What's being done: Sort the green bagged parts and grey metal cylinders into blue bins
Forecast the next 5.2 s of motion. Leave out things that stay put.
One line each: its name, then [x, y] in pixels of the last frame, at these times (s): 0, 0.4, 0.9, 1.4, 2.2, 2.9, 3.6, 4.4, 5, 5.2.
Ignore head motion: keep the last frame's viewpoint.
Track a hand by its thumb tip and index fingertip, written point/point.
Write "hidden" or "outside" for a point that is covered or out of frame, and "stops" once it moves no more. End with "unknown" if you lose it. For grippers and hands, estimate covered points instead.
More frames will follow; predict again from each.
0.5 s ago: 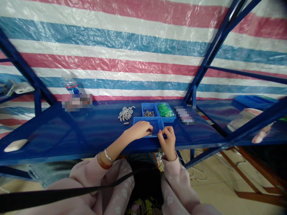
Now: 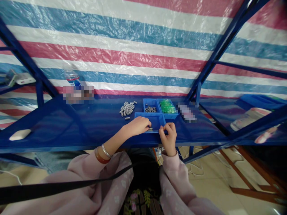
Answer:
grey metal cylinder: hidden hidden hidden [123, 119] [124, 110] hidden hidden [155, 129] stops
left hand: [148, 127]/[150, 130] [139, 111]/[142, 103] [128, 120]/[128, 115] [123, 120]/[125, 118] [124, 112]/[125, 112] [156, 127]/[155, 129] [158, 129]/[157, 129] [128, 119]/[129, 112] [127, 121]/[128, 120] [128, 121]/[128, 121]

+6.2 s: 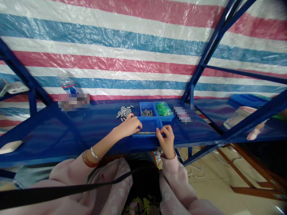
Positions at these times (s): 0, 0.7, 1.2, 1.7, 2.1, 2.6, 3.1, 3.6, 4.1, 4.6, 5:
grey metal cylinder: [130, 124] [136, 132] stops
grey metal cylinder: [132, 106] [132, 106] [132, 106] [133, 107] [142, 110] [144, 130] [142, 131] stops
left hand: [140, 129]/[141, 131] [134, 109]/[136, 106] [131, 106]/[131, 105] [135, 107]/[132, 106] [143, 111]/[142, 109] [141, 128]/[146, 131] [138, 128]/[144, 132] [139, 126]/[145, 129] [121, 118]/[121, 117] [119, 119]/[120, 118] [120, 118]/[118, 119]

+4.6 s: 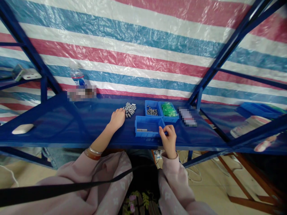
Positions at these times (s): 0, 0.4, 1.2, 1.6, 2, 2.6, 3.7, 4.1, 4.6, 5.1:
grey metal cylinder: [124, 109] [124, 113] [148, 125] [151, 125] hidden hidden [148, 129] stops
left hand: [124, 114]/[125, 114] [125, 114]/[122, 114] [145, 125]/[148, 129] [148, 127]/[154, 129] [151, 130]/[154, 132] [151, 129]/[150, 130] [135, 112]/[137, 108] [124, 116]/[125, 111] [122, 115]/[122, 110] [128, 115]/[128, 113]
right hand: [160, 127]/[163, 135] [160, 127]/[163, 135] [160, 127]/[163, 134] [161, 127]/[163, 134] [161, 126]/[163, 134] [161, 126]/[162, 132] [161, 127]/[162, 132] [161, 127]/[162, 132] [159, 126]/[163, 134] [159, 136]/[162, 136]

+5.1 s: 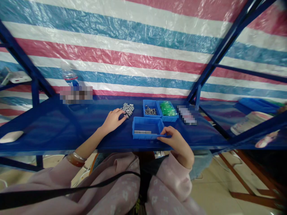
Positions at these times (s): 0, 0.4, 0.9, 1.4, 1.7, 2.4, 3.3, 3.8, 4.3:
grey metal cylinder: hidden hidden [124, 116] [124, 118] [124, 113] [152, 128] stops
left hand: [126, 117]/[126, 114] [126, 118]/[123, 116] [127, 117]/[124, 116] [125, 119]/[124, 119] [125, 113]/[125, 114] [154, 130]/[153, 130] [149, 127]/[156, 133] [153, 132]/[155, 134] [155, 132]/[155, 133]
right hand: [158, 137]/[162, 138] [160, 125]/[163, 126] [155, 121]/[162, 128] [158, 122]/[164, 129] stops

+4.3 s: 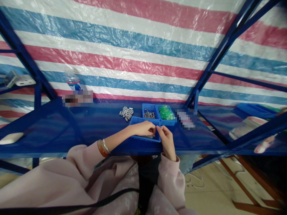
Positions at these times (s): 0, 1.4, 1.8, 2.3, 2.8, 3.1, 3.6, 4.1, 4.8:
grey metal cylinder: hidden hidden [121, 113] [120, 114] [115, 116] [116, 115] [117, 115] [140, 124] [137, 130]
left hand: [153, 136]/[153, 136] [146, 123]/[149, 121] [117, 111]/[120, 108] [121, 116]/[123, 113] [114, 117]/[117, 116] [116, 116]/[116, 117] [118, 116]/[118, 117] [141, 126]/[142, 127] [142, 129]/[137, 133]

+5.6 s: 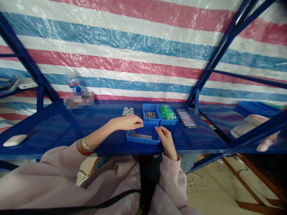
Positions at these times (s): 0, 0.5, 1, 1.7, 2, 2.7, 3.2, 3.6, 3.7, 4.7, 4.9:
grey metal cylinder: hidden hidden [122, 110] [119, 112] [119, 116] [146, 128] [143, 132] [139, 133] stops
left hand: [142, 124]/[142, 128] [117, 112]/[126, 108] [120, 110]/[125, 107] [120, 115]/[121, 112] [120, 116]/[120, 116] [148, 129]/[149, 128] [145, 132]/[142, 136] [144, 132]/[138, 136] [145, 132]/[138, 136] [143, 122]/[142, 126] [128, 111]/[132, 111]

